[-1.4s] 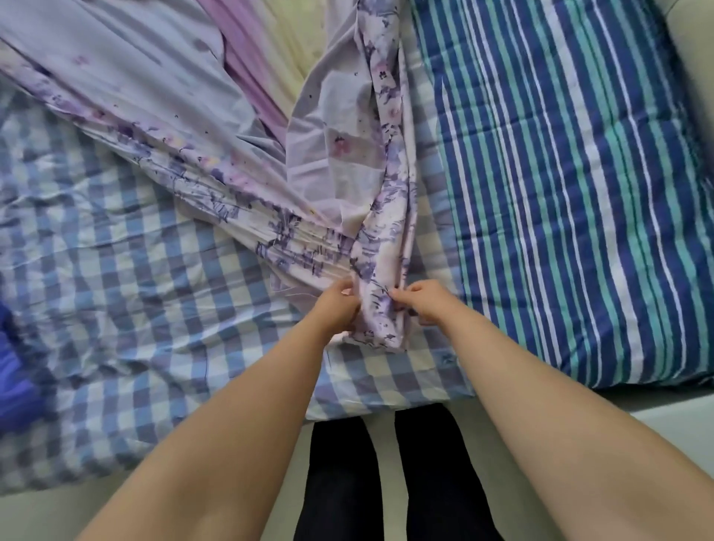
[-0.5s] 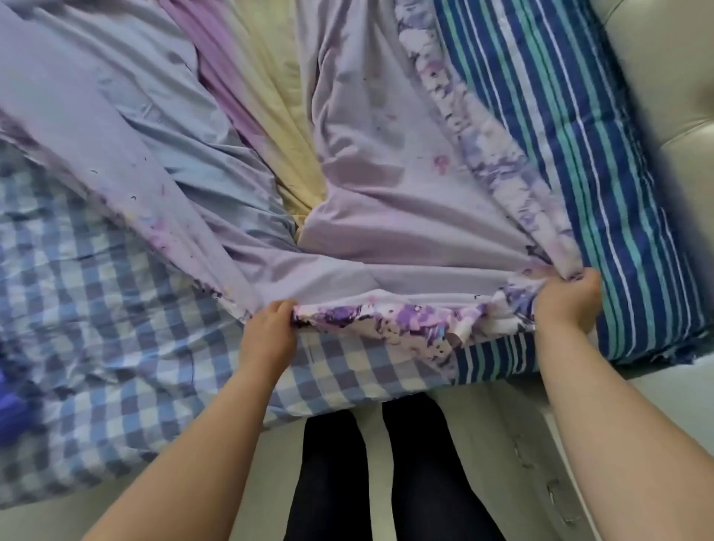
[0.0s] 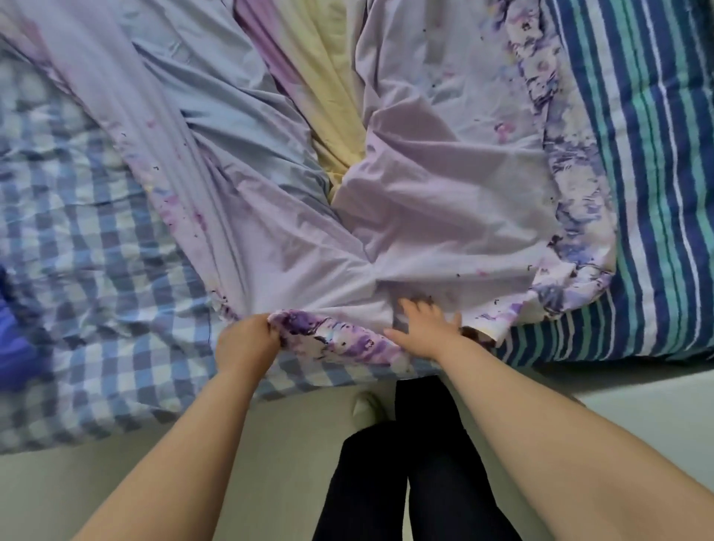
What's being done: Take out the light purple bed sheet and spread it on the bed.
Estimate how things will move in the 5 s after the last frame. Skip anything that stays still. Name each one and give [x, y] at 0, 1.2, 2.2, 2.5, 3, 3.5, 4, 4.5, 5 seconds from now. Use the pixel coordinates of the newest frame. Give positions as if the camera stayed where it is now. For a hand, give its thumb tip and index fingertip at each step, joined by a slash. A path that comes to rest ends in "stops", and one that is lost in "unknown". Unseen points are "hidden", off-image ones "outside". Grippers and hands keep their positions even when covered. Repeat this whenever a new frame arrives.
light purple floral bed sheet: [335, 167] [294, 213] [286, 246] [283, 237] [274, 285] [235, 349] [212, 348] [234, 341] [265, 266]
left hand: [264, 325]/[269, 330] [212, 416]/[212, 397] [319, 388]/[298, 336] [292, 378]/[301, 330] [220, 435]/[205, 405] outside/[151, 536] outside [127, 529]/[115, 514] [312, 390]/[323, 377]
right hand: [391, 331]/[402, 297] [500, 359]/[505, 338] [326, 343]/[340, 334] [366, 392]/[359, 376] [350, 452]/[379, 402] [444, 457]/[452, 427] [421, 450]/[424, 436] [415, 449]/[419, 443] [392, 451]/[387, 408]

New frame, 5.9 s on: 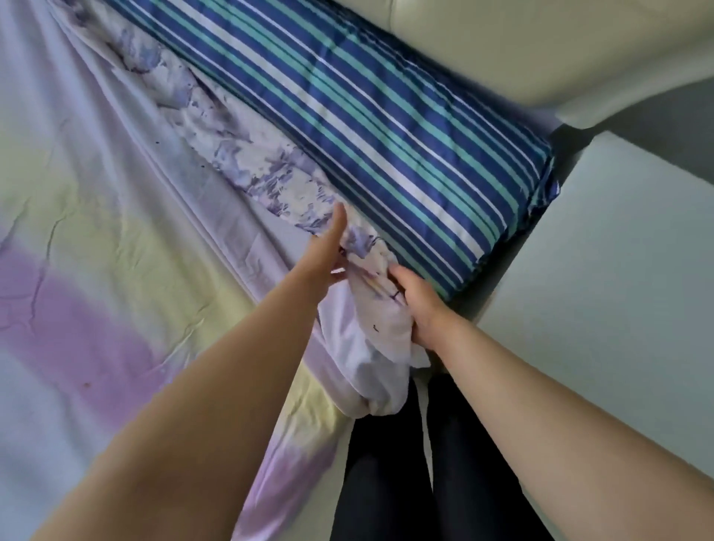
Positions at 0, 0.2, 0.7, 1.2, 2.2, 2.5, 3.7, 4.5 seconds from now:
light purple floral bed sheet: [145, 257] [170, 220] [226, 131] [269, 120] [298, 92] [329, 131] [293, 186] [196, 296]
left hand: [345, 201]/[358, 234] [360, 197]/[353, 201] [519, 75]/[527, 85] [539, 69]/[490, 97] [463, 87]/[456, 85] [519, 150]/[516, 116] [452, 268]/[455, 238] [295, 172]/[271, 132]
right hand: [381, 261]/[361, 275] [398, 321]/[386, 322] [584, 157]/[576, 159] [633, 149]/[618, 151] [597, 152]/[595, 148] [585, 125]/[588, 138] [539, 149]/[547, 155] [308, 122]/[304, 90]

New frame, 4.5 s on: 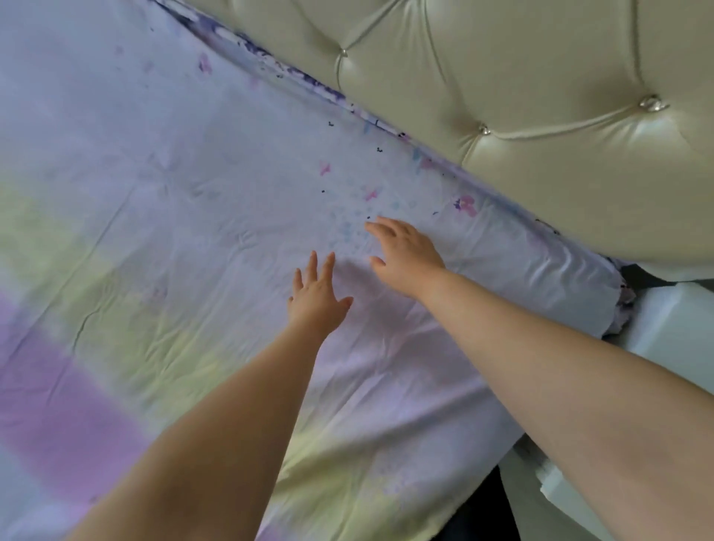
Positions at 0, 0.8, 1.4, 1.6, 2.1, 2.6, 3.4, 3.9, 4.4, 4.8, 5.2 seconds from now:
light purple floral bed sheet: [190, 268] [190, 268] [190, 268] [190, 268] [190, 268] [190, 268] [190, 268] outside outside outside outside
left hand: [350, 295]/[327, 252] [298, 206]/[260, 158] [291, 200]/[258, 160] [271, 242]/[248, 220] [253, 530]/[240, 509] outside outside outside outside outside outside
right hand: [372, 253]/[368, 219] [252, 103]/[249, 84] [258, 168]/[255, 138] [293, 255]/[286, 234] [279, 527]/[275, 485] outside outside outside outside outside outside

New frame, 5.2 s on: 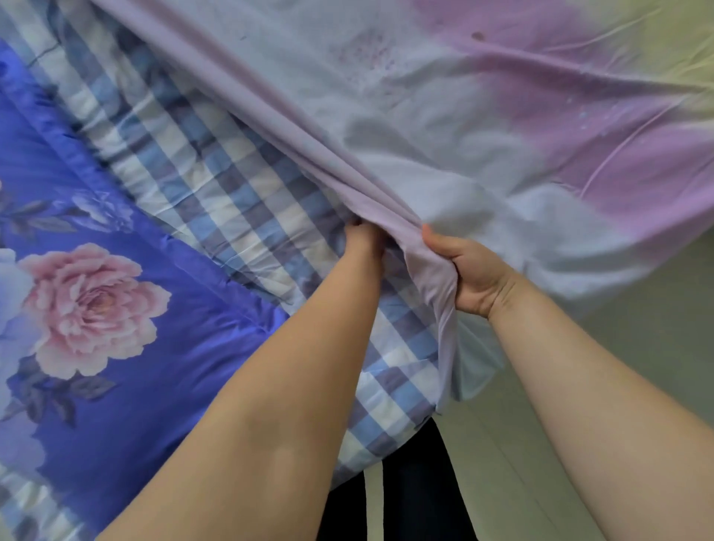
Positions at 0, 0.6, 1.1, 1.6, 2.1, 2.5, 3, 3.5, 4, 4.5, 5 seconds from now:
light purple floral bed sheet: [502, 112] [463, 144] [364, 205] [345, 273] [328, 352] [281, 379] [281, 379] [281, 379] [281, 379] [198, 206] [200, 233]
blue floral pillow: [89, 312] [89, 312] [89, 312] [89, 312] [19, 340] [60, 318] [69, 322] [133, 280] [389, 136] [354, 160] [354, 160]
left hand: [380, 217]/[379, 224] [369, 309]/[369, 310] [311, 369]/[312, 368] [215, 392]/[171, 376] [131, 496]/[94, 468] [69, 475]/outside outside outside [235, 314]/[248, 239] [216, 316]/[240, 300] [198, 316]/[217, 311]
right hand: [420, 229]/[394, 239] [444, 243]/[440, 216] [306, 416]/[309, 415] [251, 500]/[280, 488] [252, 520]/[276, 511] [123, 527]/[200, 485] outside outside [302, 423]/[392, 459] [247, 402]/[295, 387] [265, 437]/[276, 425]

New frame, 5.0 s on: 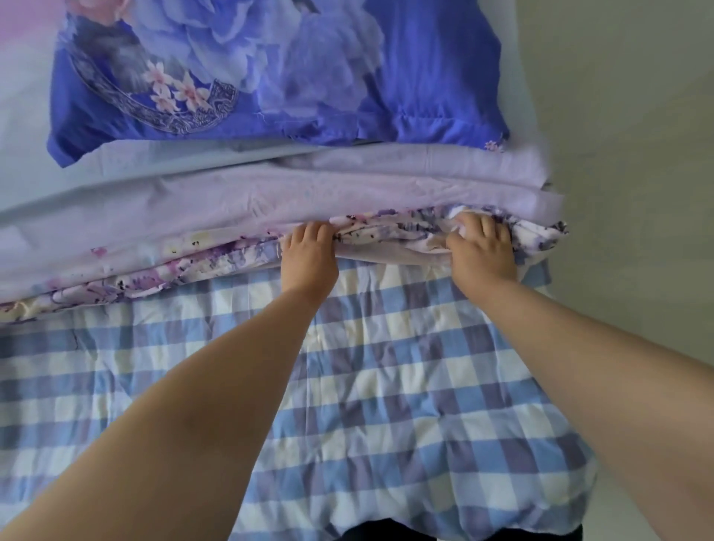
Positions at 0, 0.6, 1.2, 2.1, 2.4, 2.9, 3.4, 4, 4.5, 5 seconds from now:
light purple floral bed sheet: [257, 184] [264, 269] [331, 353] [370, 375] [371, 382] [391, 402] [379, 384] [440, 437] [374, 397] [285, 186]
left hand: [322, 244]/[328, 233] [359, 410]/[348, 401] [383, 491]/[379, 479] [445, 533]/[457, 530] outside outside outside outside outside outside
right hand: [458, 248]/[455, 245] [498, 358]/[490, 346] [596, 484]/[586, 473] outside outside outside outside outside outside outside

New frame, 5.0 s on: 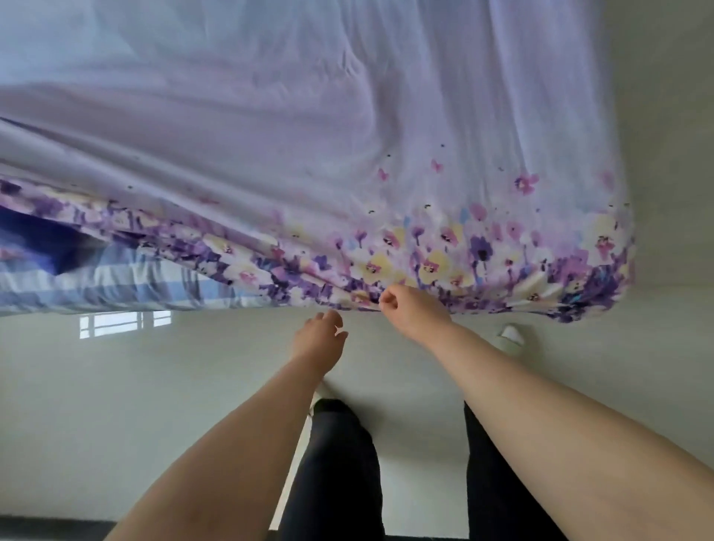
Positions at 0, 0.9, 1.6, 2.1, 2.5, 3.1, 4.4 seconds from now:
light purple floral bed sheet: [324, 123] [324, 123] [324, 123] outside outside outside outside
blue floral pillow: [36, 238] [36, 238] [36, 238] outside outside outside [13, 67]
left hand: [344, 329]/[338, 322] [51, 239]/[36, 219] outside outside outside outside outside
right hand: [383, 300]/[382, 303] [88, 251]/[73, 245] outside outside outside outside outside/[1, 225]

